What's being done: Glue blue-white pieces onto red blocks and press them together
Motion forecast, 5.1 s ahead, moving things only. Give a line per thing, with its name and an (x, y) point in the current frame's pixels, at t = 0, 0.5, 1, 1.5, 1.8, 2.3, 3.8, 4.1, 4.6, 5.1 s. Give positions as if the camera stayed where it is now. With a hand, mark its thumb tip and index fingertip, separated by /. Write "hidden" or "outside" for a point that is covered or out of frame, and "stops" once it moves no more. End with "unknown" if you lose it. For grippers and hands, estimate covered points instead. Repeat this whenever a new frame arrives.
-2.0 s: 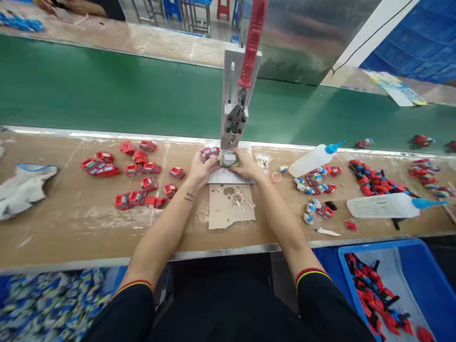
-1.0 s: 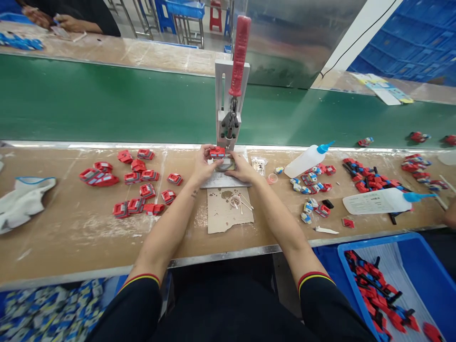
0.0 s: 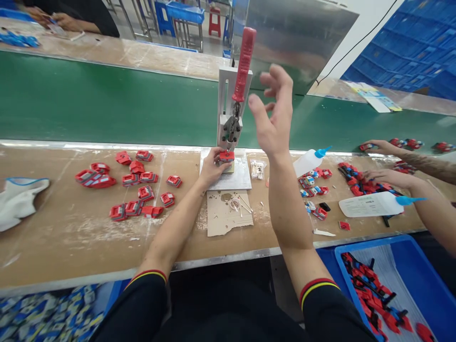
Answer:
red press lever: (244, 65) (244, 124) (237, 155) (233, 163) (229, 156) stops
red block: (174, 181) (174, 181) (174, 181) (174, 181) (174, 181) (174, 181) (221, 197) (217, 196) (209, 194) (221, 208)
cotton swab: hidden hidden hidden hidden hidden hidden (243, 194) (245, 193) (245, 193) (235, 200)
left hand: (230, 164)/(223, 152) (230, 166)/(224, 152) (231, 165)/(224, 153) (233, 166)/(225, 156) (234, 164)/(225, 155) (162, 167)/(167, 173) (230, 206)/(215, 197) (226, 199)/(214, 196) (219, 195)/(215, 190) (231, 212)/(233, 205)
right hand: (250, 97)/(260, 68) (236, 133)/(237, 113) (236, 167)/(231, 160) (224, 171)/(225, 167) (222, 166)/(223, 159) (254, 180)/(255, 193) (245, 192)/(251, 194) (246, 192)/(253, 195) (247, 191)/(254, 195) (237, 200)/(243, 201)

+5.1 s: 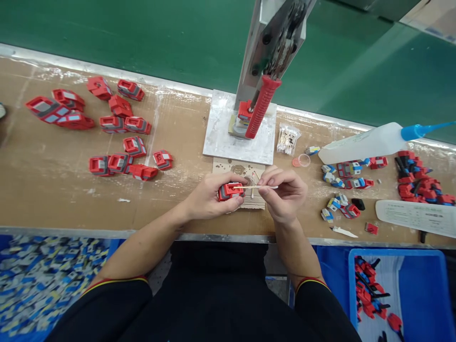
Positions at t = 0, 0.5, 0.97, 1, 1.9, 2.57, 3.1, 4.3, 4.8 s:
red block: (231, 191) (231, 192) (228, 190) (228, 189) (233, 178) (233, 178) (225, 171) (225, 161) (225, 165)
blue-white piece: hidden hidden hidden hidden hidden hidden hidden (258, 166) (240, 175)
cotton swab: (255, 187) (249, 187) (252, 187) (252, 187) (261, 180) (252, 183) (267, 185) hidden hidden
left hand: (243, 198)/(247, 188) (243, 200)/(246, 190) (239, 196)/(241, 188) (238, 195)/(241, 187) (244, 190)/(243, 173) (243, 191)/(243, 174) (235, 180)/(233, 163) (229, 175)/(227, 153) (231, 180)/(229, 157)
right hand: (259, 189)/(267, 189) (250, 188)/(258, 192) (253, 188)/(261, 193) (254, 187)/(263, 193) (268, 180)/(275, 184) (255, 182)/(263, 187) (258, 182)/(263, 187) (249, 181)/(260, 170) (237, 183)/(245, 169)

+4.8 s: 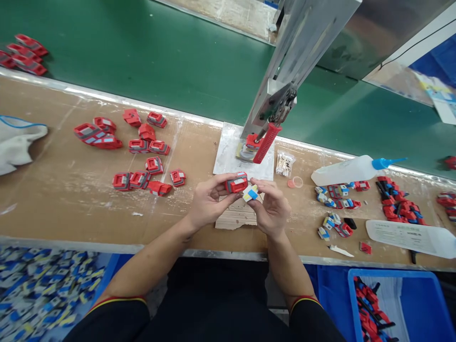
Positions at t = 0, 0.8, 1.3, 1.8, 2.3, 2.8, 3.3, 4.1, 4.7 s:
red press lever: (266, 143) (266, 143) (266, 143) (266, 143) (266, 143) (266, 143) outside (332, 8) (332, 8)
red block with blue-white piece attached: (252, 143) (252, 143) (252, 143) (252, 143) (252, 143) (252, 143) (252, 143) (303, 121) (400, 122)
red block: (237, 184) (235, 182) (234, 181) (241, 184) (240, 193) (208, 146) (240, 132) (231, 131) (251, 143)
blue-white piece: (251, 193) (266, 191) (258, 195) (244, 195) (243, 204) (214, 156) hidden hidden hidden
left hand: (243, 197)/(240, 178) (242, 195)/(237, 176) (241, 193)/(236, 175) (242, 206)/(244, 181) (245, 216)/(246, 190) (212, 146)/(209, 142) (249, 138)/(249, 136) (238, 138)/(228, 108) (254, 152)/(254, 133)
right hand: (248, 199)/(256, 188) (268, 196)/(267, 187) (264, 198)/(262, 190) (248, 197)/(246, 192) (246, 209)/(247, 184) (248, 170)/(245, 162) unknown

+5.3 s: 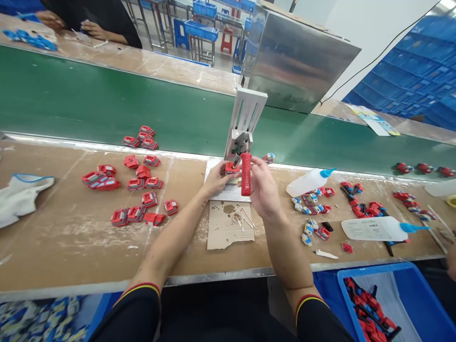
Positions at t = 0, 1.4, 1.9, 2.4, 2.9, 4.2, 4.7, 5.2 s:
red press lever: (246, 174) (238, 169) stops
red block: hidden hidden hidden (178, 163) (188, 156) (220, 211) (223, 216) (221, 215)
cotton swab: hidden hidden hidden hidden hidden (244, 204) (233, 210) (236, 208)
bunch of red blocks: (142, 139) (167, 134) (177, 147) (150, 173) stops
left hand: (236, 174)/(232, 164) (184, 142)/(172, 128) (178, 153)/(183, 148) (156, 181)/(159, 177) (191, 160)/(190, 157) (228, 219)/(223, 206) (231, 222)/(226, 210) (231, 220)/(225, 210)
right hand: (253, 159)/(251, 156) (269, 188)/(265, 192) (263, 193)/(259, 200) (264, 196)/(261, 200) (268, 206)/(266, 208) (251, 204)/(256, 205) (237, 207)/(241, 211) (239, 207)/(243, 210)

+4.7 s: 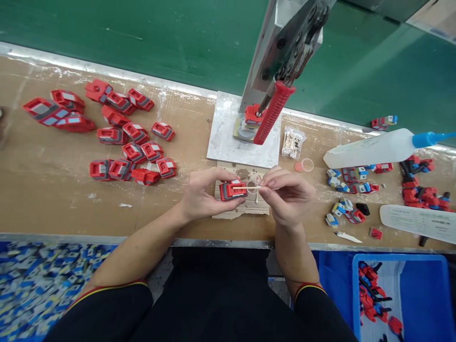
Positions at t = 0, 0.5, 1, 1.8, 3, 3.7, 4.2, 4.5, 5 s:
red block: (233, 190) (231, 189) (228, 178) (233, 179) (228, 172) (234, 177) (221, 176) (220, 184) (207, 173)
blue-white piece: hidden hidden hidden hidden hidden (329, 192) (251, 176) (233, 186) (224, 175)
cotton swab: (251, 188) (256, 185) (259, 187) (262, 189) hidden hidden hidden hidden hidden
left hand: (243, 199)/(238, 183) (244, 196)/(237, 182) (239, 185)/(234, 170) (244, 186)/(242, 179) (231, 178)/(231, 169) (237, 184)/(239, 166) (208, 169)/(228, 155) (211, 172)/(229, 176) (225, 188)/(208, 156)
right hand: (258, 187)/(263, 191) (261, 184)/(266, 190) (258, 184)/(258, 191) (272, 190)/(280, 196) (348, 187)/(344, 186) (342, 194)/(343, 180) (242, 191)/(255, 156) (225, 201)/(219, 172) (221, 191)/(220, 171)

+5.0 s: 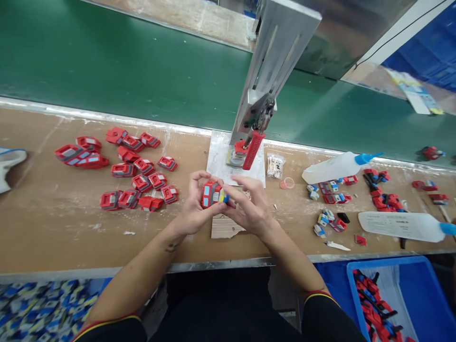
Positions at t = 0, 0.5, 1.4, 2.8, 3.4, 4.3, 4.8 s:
red press lever: (252, 151) (252, 151) (252, 151) (252, 151) (281, 143) (268, 157) (262, 152)
red block: (210, 195) (238, 147) (233, 149) (241, 148) stops
left hand: (224, 206)/(210, 182) (225, 164)/(244, 149) (235, 158)/(239, 145) (241, 159)/(242, 139) (243, 158)/(242, 139) (243, 158)/(243, 141) (241, 159)/(241, 137)
right hand: (221, 209)/(221, 192) (253, 190)/(244, 179) (353, 122)/(346, 58) unknown

